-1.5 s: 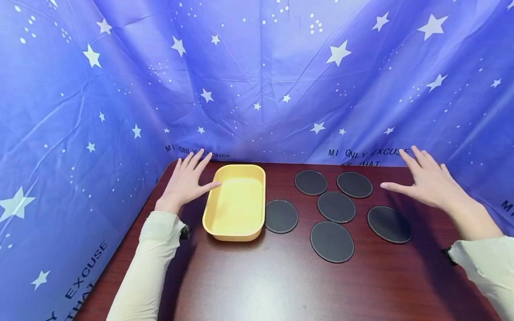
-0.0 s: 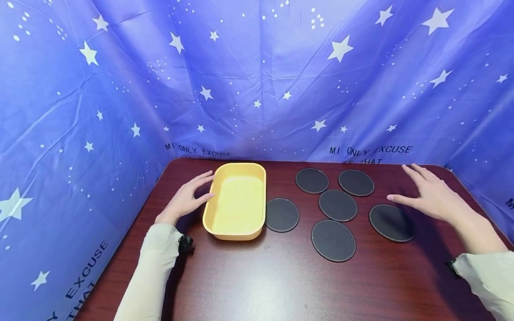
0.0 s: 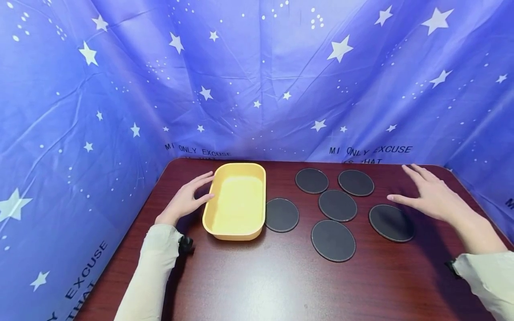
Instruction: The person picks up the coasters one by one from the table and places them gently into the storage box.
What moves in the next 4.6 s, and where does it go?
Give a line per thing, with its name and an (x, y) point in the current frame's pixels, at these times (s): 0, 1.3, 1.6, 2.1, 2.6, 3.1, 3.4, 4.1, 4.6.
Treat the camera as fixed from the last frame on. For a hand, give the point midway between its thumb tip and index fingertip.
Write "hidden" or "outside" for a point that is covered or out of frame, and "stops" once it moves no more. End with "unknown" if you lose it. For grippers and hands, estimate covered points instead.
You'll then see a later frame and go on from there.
left hand: (217, 187) (218, 189) (218, 189) (217, 200) (219, 209) stops

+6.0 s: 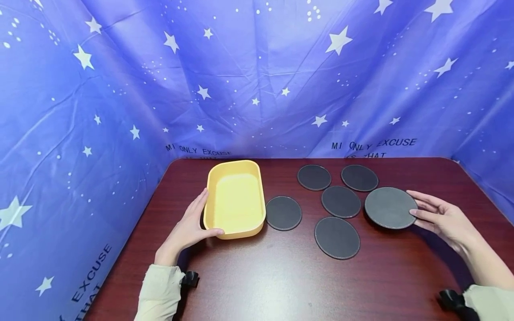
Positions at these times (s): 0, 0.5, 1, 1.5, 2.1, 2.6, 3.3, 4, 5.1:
round black coaster: (391, 208) (380, 204) (362, 197) (338, 189) (318, 186) (305, 187) (287, 190) (259, 189) (229, 184)
right hand: (416, 204) (407, 199) (389, 191) (361, 180) (340, 177) (326, 177) (305, 179) (279, 177) (244, 178)

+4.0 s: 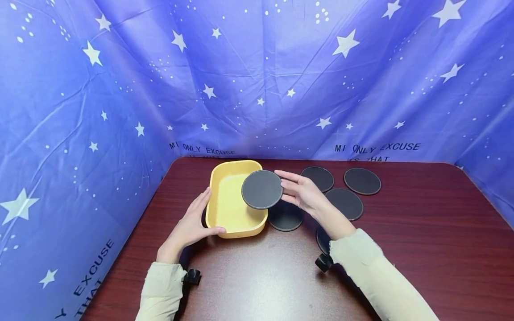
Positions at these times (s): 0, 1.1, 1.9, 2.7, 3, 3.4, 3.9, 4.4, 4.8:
round black coaster: (262, 189) (232, 183) (235, 189) stops
right hand: (282, 177) (247, 177) (249, 178) (252, 177) (261, 177) (287, 174) (332, 168) (371, 165) (386, 165)

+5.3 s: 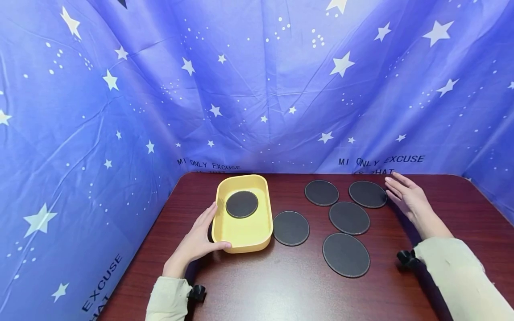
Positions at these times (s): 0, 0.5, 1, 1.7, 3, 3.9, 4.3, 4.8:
round black coaster: (368, 193) (368, 193) (369, 193) (366, 193) (370, 186) (345, 187) (330, 187) (314, 189)

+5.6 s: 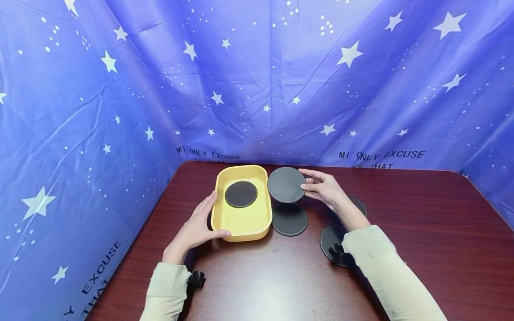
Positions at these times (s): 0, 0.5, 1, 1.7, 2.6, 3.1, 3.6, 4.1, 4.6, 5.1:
round black coaster: (287, 185) (270, 185) (257, 185) (240, 188) (240, 191) stops
right hand: (306, 178) (289, 178) (274, 177) (255, 180) (253, 178) (263, 174) (286, 172) (308, 177) (314, 191) (310, 200)

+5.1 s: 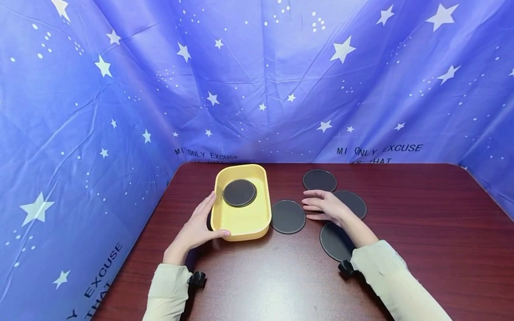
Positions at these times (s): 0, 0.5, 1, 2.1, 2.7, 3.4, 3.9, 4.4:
round black coaster: (288, 217) (288, 216) (288, 214) (291, 209) (290, 198) (282, 189) (271, 186) (260, 183)
right hand: (309, 197) (306, 198) (305, 200) (306, 197) (309, 186) (303, 178) (294, 177) (283, 176)

